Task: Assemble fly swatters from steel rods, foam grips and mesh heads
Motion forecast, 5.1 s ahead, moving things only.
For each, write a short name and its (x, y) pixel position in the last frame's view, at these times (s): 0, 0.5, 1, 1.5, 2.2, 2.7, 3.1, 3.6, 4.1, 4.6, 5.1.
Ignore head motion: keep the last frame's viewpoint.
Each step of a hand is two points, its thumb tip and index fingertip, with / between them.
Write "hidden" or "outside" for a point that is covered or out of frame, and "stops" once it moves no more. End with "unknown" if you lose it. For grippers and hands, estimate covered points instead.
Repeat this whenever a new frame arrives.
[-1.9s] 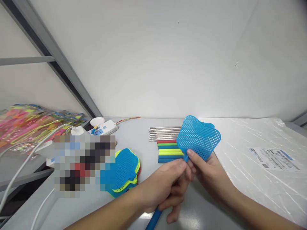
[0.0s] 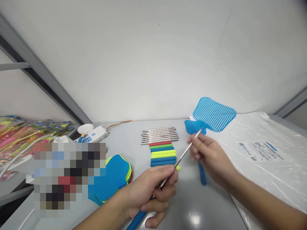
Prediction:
blue fly swatter: (181, 158) (191, 149) (198, 142) (214, 136) (243, 138) (276, 148) (278, 167) hidden outside hidden hidden
left hand: (173, 166)/(171, 184) (173, 168)/(172, 187) (173, 168)/(172, 188) (173, 173)/(172, 194) (170, 181)/(164, 203) (150, 211)/outside outside unknown
right hand: (191, 138)/(189, 144) (202, 129)/(196, 138) (200, 132)/(193, 143) (200, 137)/(195, 149) (217, 135)/(207, 154) (280, 118)/(266, 149) unknown

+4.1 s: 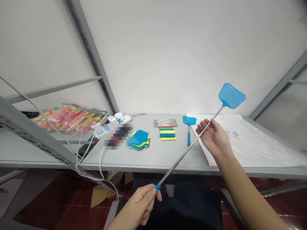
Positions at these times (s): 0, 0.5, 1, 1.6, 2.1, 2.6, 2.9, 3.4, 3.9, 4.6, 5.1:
blue fly swatter: (193, 144) (176, 160) (170, 162) (187, 139) (196, 122) (191, 127) (187, 127) (186, 129) (185, 129) (186, 127) (184, 129)
left hand: (156, 186)/(160, 201) (154, 189)/(159, 205) (161, 176)/(166, 188) (185, 148)/(188, 152) (192, 141)/(192, 141) (191, 144)/(192, 142) (191, 144)/(189, 140) (193, 147)/(191, 139) (183, 131)/(180, 124) (181, 123)/(178, 118) (171, 123)/(172, 118)
right hand: (210, 119)/(203, 123) (186, 141)/(174, 142) (187, 135)/(183, 130) (184, 142)/(177, 146) (197, 128)/(197, 124) (193, 132)/(192, 126) (190, 133)/(187, 128) (191, 132)/(187, 131) (186, 132)/(186, 131) (187, 129)/(187, 126) (184, 131)/(184, 128)

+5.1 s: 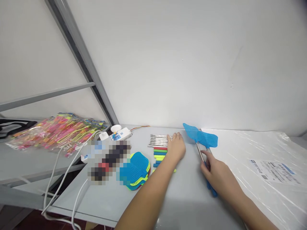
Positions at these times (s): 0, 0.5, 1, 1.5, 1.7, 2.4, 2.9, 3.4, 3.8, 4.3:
blue fly swatter: (201, 157) (197, 161) (197, 159) (197, 158) (197, 158) (194, 162) stops
telescopic steel rod: hidden hidden hidden hidden hidden hidden (158, 138) (160, 130) (166, 152) (167, 162)
left hand: (181, 143)/(182, 134) (187, 141)/(188, 133) (217, 191)/(207, 164) (217, 189)/(206, 162) (217, 190)/(207, 161) (176, 174)/(174, 161) (132, 181)/(133, 171) (153, 174)/(153, 172) (164, 176)/(164, 174) (168, 188)/(166, 174)
right hand: (203, 161)/(200, 153) (202, 159)/(199, 154) (210, 167)/(207, 165) (208, 162)/(208, 163) (206, 161)/(206, 162) (197, 156)/(198, 156) (162, 136)/(163, 138) (164, 131)/(165, 131) (171, 153)/(175, 156) (175, 166)/(176, 166)

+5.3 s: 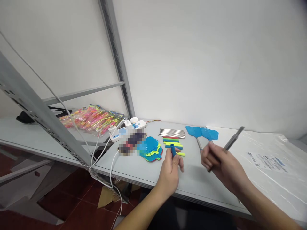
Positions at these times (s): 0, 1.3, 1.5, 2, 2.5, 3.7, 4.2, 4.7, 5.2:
telescopic steel rod: (227, 148) (193, 146) (192, 148) (177, 147) (141, 157) (128, 144) (191, 130) (195, 144) (195, 144)
blue foam grip: (174, 155) (184, 163) (183, 163) (168, 163) (139, 170) (134, 155) (188, 144) (188, 154) (187, 154)
blue mesh swatter head: (149, 146) (149, 146) (149, 146) (149, 146) (149, 146) (145, 147) (199, 116) (211, 125) (209, 128)
left hand: (178, 155)/(182, 155) (188, 161)/(188, 169) (186, 162)/(185, 171) (171, 160)/(175, 167) (138, 169)/(142, 178) (135, 149)/(136, 157) (191, 138)/(193, 146) (193, 148)/(197, 154) (193, 147)/(196, 154)
right hand: (208, 143)/(203, 156) (194, 132)/(189, 135) (197, 127)/(194, 142) (175, 131)/(176, 147) (138, 143)/(132, 156) (152, 144)/(149, 146) (204, 118)/(206, 124) (215, 126)/(215, 134) (213, 130)/(214, 139)

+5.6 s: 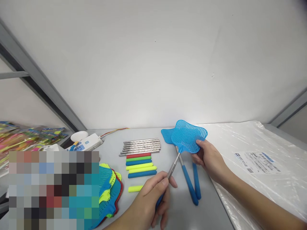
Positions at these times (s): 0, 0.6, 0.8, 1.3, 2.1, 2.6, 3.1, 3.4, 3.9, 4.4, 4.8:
telescopic steel rod: (173, 167) (178, 173) (176, 172) (173, 167) (191, 164) (202, 160) (208, 153) (210, 146) (212, 146) (206, 153) (200, 161)
blue foam grip: (160, 197) hidden hidden hidden hidden hidden hidden hidden (149, 225) (155, 220) outside
blue mesh swatter head: (189, 136) (196, 140) (195, 141) (192, 139) (224, 119) (252, 101) (268, 88) (269, 78) (271, 83) (255, 95) (243, 104)
left hand: (168, 177)/(175, 187) (171, 181)/(178, 194) (170, 180)/(177, 194) (167, 175)/(173, 187) (178, 189)/(170, 211) (176, 192)/(170, 214) (175, 193)/(166, 217) (174, 192)/(167, 219) (172, 190)/(168, 217) (172, 192)/(167, 217) (173, 187)/(182, 211)
right hand: (195, 139)/(200, 155) (195, 143)/(204, 153) (191, 144)/(202, 159) (185, 145)/(196, 162) (202, 135)/(207, 151) (217, 125)/(217, 141) (209, 132)/(209, 151) (186, 155)/(193, 176) (202, 140)/(206, 161) (190, 158)/(174, 176) (189, 156)/(174, 176)

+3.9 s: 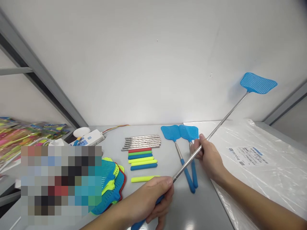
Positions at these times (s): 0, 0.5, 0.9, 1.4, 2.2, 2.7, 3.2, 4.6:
telescopic steel rod: (207, 139) (202, 146) (197, 153) (201, 149) (202, 150) (190, 158) (187, 161) (178, 160)
blue foam grip: (152, 207) (156, 203) (146, 216) (138, 219) (157, 206) (155, 202) (152, 199) (159, 188)
blue mesh swatter head: (258, 84) (245, 94) (235, 102) (248, 95) (244, 103) (221, 120) (218, 126) (196, 136)
left hand: (171, 178)/(168, 200) (171, 179)/(167, 201) (172, 176)/(180, 196) (171, 176)/(168, 197) (173, 183)/(176, 200) (170, 177)/(173, 196) (169, 175)/(173, 193) (167, 173)/(172, 188)
right hand: (199, 135)/(202, 153) (188, 150)/(173, 167) (187, 149)/(173, 167) (207, 129)/(200, 145) (196, 143)/(177, 154) (199, 138)/(183, 140) (205, 130)/(193, 132) (197, 134)/(199, 143)

